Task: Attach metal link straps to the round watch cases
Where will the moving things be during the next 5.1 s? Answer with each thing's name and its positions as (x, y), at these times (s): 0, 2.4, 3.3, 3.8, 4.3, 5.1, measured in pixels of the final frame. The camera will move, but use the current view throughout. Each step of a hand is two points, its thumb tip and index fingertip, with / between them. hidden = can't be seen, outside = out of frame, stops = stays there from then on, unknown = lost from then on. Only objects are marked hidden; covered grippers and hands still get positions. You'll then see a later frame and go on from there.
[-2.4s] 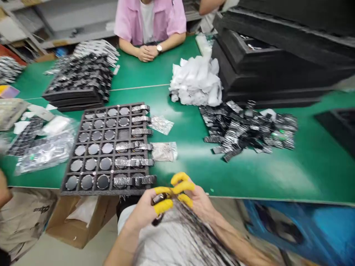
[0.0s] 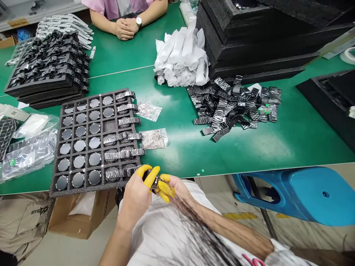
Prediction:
round watch case with metal link strap: (151, 180) (107, 125) stops
black metal link strap: hidden hidden hidden (200, 113) (261, 100) (144, 188)
left hand: (145, 184)/(158, 169) (103, 128)/(107, 121) unknown
right hand: (157, 186)/(157, 191) (112, 128)/(110, 120) (191, 114)/(190, 107) (199, 123)/(194, 120) (271, 93)/(274, 91) (166, 134)/(166, 137)

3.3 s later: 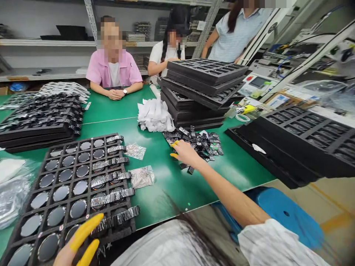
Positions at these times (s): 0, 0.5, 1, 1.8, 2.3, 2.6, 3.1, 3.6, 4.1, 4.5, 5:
round black watch case: (98, 154) (98, 154) (98, 154) (98, 154) (98, 154) (98, 154) (98, 154) (98, 154) (98, 154) (101, 155) (104, 160)
black metal link strap: hidden (177, 152) (205, 146) (139, 235) (141, 223) (146, 222) (145, 227) (146, 229) (160, 226) (169, 216) (167, 223)
right hand: (171, 153)/(169, 148) (178, 161)/(174, 158) (208, 144)/(210, 142) (153, 171)/(154, 175) (161, 169)/(160, 170) (157, 204)/(156, 203) (155, 209)/(150, 208) (152, 218)/(152, 212) (178, 213)/(176, 214) (175, 206)/(175, 207) (170, 205)/(168, 211)

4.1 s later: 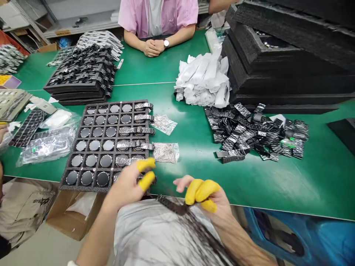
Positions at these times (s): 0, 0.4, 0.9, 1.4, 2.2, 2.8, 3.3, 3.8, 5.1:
round black watch case: (126, 119) (126, 119) (127, 125) (153, 182) (152, 183) (152, 187) (154, 195) (155, 202) (151, 195)
black metal link strap: (174, 205) (186, 199) (182, 202) (169, 199) (161, 200) (163, 204) (143, 193) (160, 214) (158, 185)
left hand: (152, 171)/(156, 162) (128, 122)/(128, 121) (131, 122)/(131, 122) (156, 183)/(163, 175) (150, 187)/(164, 175) (158, 197)/(166, 183) unknown
right hand: (200, 204)/(197, 203) (197, 193)/(196, 193) (190, 188)/(185, 191) (159, 188)/(159, 193) (160, 188)/(158, 194) (158, 190)/(155, 196) (157, 213)/(157, 216) (188, 155)/(190, 151) (160, 180)/(163, 185)

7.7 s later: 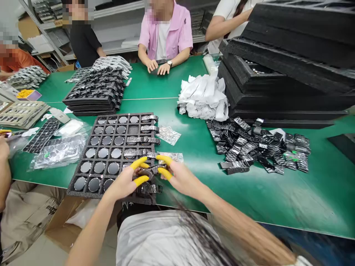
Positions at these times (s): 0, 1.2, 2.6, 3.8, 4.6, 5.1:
round black watch case: (144, 174) (134, 128) stops
black metal link strap: (156, 169) (141, 127) stops
black metal link strap: hidden (217, 126) (162, 144) (165, 141) (172, 147) (192, 154)
left hand: (145, 175)/(146, 160) (131, 132)/(132, 123) (167, 143)/(174, 139) (172, 137)/(173, 137) (177, 143)/(182, 146) (149, 125)/(147, 121)
right hand: (159, 170)/(153, 163) (208, 137)/(209, 132) (218, 150)/(220, 152) (188, 145)/(188, 149) (180, 141)/(181, 142) (208, 142)/(198, 146)

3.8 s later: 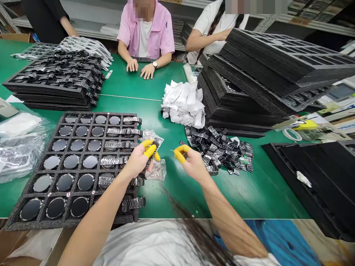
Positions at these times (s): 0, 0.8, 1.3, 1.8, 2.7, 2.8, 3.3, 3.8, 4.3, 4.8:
round black watch case: (114, 120) (114, 120) (114, 120) (114, 119) (149, 157) (150, 157) (150, 158) (150, 157) (151, 161) (150, 161)
black metal link strap: (151, 150) (158, 157) (181, 167) (191, 175) (160, 176) (159, 176) (157, 176) (158, 179) stops
left hand: (159, 146)/(158, 145) (165, 153)/(167, 154) (132, 130)/(130, 124) (123, 116)/(117, 116) (148, 161)/(156, 155) (143, 161)/(157, 153) (142, 161)/(157, 152) (143, 161)/(160, 151) (154, 162)/(162, 156) (154, 164)/(162, 155)
right hand: (172, 153)/(172, 156) (167, 151)/(167, 151) (198, 156)/(185, 158) (208, 156)/(189, 160) (155, 162)/(152, 169) (152, 165)/(151, 171) (152, 163)/(150, 170) (157, 158)/(154, 166) stops

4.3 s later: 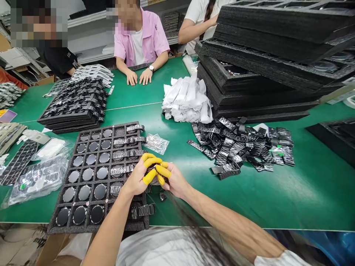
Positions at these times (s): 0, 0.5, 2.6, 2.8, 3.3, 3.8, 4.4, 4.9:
black metal link strap: (161, 187) (161, 187) (149, 178) stops
left hand: (155, 169)/(163, 162) (155, 171)/(162, 161) (160, 163)/(154, 156) (157, 165)/(154, 156) (159, 166)/(156, 157) (159, 167)/(156, 158) (159, 169)/(154, 158) (157, 166)/(153, 152)
right hand: (155, 166)/(157, 173) (156, 166)/(157, 173) (170, 165)/(171, 165) (168, 165)/(173, 167) (169, 167)/(173, 167) (174, 169)/(178, 169) (176, 165)/(178, 166) (165, 156)/(169, 160)

